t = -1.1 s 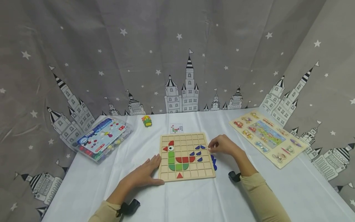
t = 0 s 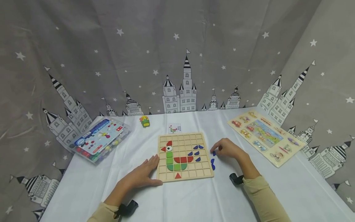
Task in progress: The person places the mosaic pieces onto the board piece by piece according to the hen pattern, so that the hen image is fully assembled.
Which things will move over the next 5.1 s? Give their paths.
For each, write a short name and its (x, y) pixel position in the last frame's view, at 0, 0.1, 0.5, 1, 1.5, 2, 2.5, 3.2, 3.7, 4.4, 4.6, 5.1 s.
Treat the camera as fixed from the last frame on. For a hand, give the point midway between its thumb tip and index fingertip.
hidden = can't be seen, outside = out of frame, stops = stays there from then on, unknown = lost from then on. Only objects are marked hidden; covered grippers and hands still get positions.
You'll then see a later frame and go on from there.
blue semicircle mosaic piece: (214, 153) (215, 153) (217, 153) (217, 153) (216, 153) (213, 151) (204, 151) (202, 152) stops
right hand: (207, 153) (208, 153) (210, 154) (210, 154) (210, 154) (207, 152) (198, 153) (196, 154) (196, 154) (207, 161) (207, 162) (206, 157)

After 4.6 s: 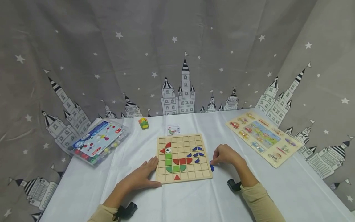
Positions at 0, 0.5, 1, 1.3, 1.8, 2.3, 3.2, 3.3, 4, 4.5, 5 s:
blue semicircle mosaic piece: (211, 163) (212, 160) (213, 157) (213, 156) (213, 156) (212, 155) (202, 159) stops
right hand: (206, 163) (205, 158) (206, 159) (207, 159) (207, 158) (205, 157) (196, 161) (196, 161) (196, 161) (198, 161) (205, 167)

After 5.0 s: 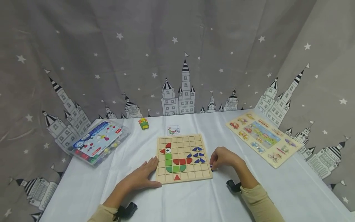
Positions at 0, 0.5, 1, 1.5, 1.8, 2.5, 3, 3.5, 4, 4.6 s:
blue semicircle mosaic piece: (212, 168) (214, 166) (215, 166) (216, 166) (216, 166) (215, 165) (209, 163) (204, 165) stops
right hand: (205, 167) (207, 164) (208, 166) (210, 167) (210, 167) (210, 166) (204, 164) (198, 167) stops

